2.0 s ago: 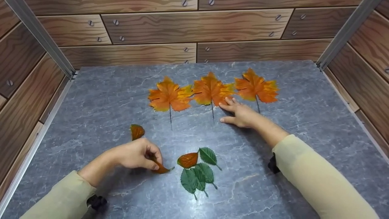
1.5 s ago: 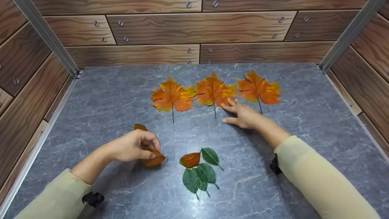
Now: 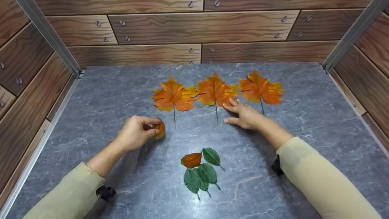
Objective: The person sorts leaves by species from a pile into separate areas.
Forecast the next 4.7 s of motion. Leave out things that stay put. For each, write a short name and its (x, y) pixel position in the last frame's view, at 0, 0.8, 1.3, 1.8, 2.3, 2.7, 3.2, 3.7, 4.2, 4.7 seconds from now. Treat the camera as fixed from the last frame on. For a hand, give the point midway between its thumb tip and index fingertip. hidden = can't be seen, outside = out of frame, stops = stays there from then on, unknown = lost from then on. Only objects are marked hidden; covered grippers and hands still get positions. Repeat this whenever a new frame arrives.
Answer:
small red-orange leaf: (191, 160) (191, 160) (191, 160) (191, 160) (191, 160) (191, 160) (191, 160) (193, 161) (193, 162) (188, 152)
left hand: (167, 130) (165, 130) (165, 130) (166, 130) (173, 129) (191, 144) (200, 157) (201, 161) (201, 161) (196, 151)

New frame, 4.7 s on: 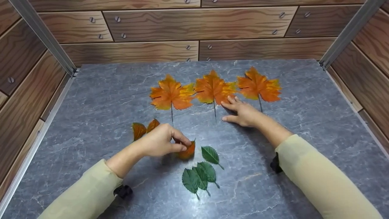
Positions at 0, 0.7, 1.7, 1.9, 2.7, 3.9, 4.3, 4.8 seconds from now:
small red-orange leaf: (187, 150) (176, 132) (170, 126) stops
left hand: (195, 149) (184, 132) (178, 126) (178, 126) (180, 138) (183, 145) (184, 145) unknown

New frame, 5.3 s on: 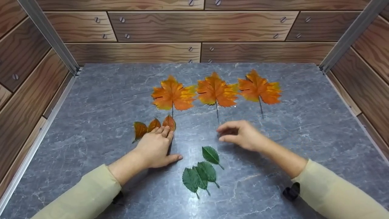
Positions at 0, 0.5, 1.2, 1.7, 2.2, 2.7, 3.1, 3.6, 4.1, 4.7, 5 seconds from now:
small green leaf: (210, 155) (210, 155) (210, 154) (210, 149) (220, 137) (241, 124) (253, 121) (259, 123) stops
right hand: (223, 138) (215, 152) (215, 155) (218, 151) (228, 140) (248, 127) (259, 125) (264, 127) (264, 127) (252, 129) (230, 145)

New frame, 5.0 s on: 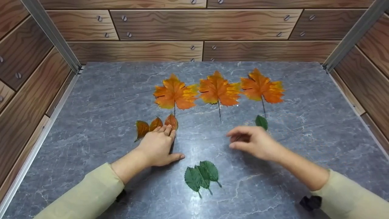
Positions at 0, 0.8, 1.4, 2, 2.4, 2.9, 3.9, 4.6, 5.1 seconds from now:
small green leaf: (210, 171) (210, 171) (210, 171) (211, 170) (211, 167) (223, 143) (247, 123) stops
right hand: (233, 144) (214, 165) (212, 168) (214, 168) (216, 165) (229, 144) (253, 124) stops

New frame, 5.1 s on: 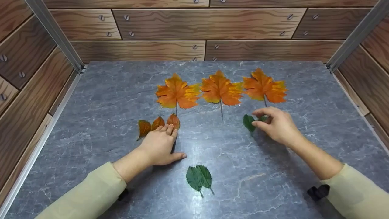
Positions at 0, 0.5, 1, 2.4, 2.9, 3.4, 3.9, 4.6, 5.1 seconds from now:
small green leaf: (205, 176) (205, 176) (205, 176) (214, 158) (228, 133) (232, 124) stops
right hand: (256, 122) (223, 152) (210, 171) (220, 156) (235, 131) (239, 122) (238, 121) (241, 121) (227, 136)

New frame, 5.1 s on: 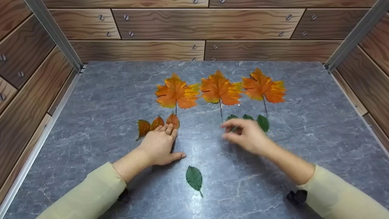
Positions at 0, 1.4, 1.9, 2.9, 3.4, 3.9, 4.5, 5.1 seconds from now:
small green leaf: (194, 178) (194, 178) (194, 177) (198, 169) (212, 140) (220, 128) (221, 124) (216, 124)
right hand: (226, 135) (198, 176) (198, 177) (202, 165) (218, 141) (227, 131) (229, 128) (221, 126)

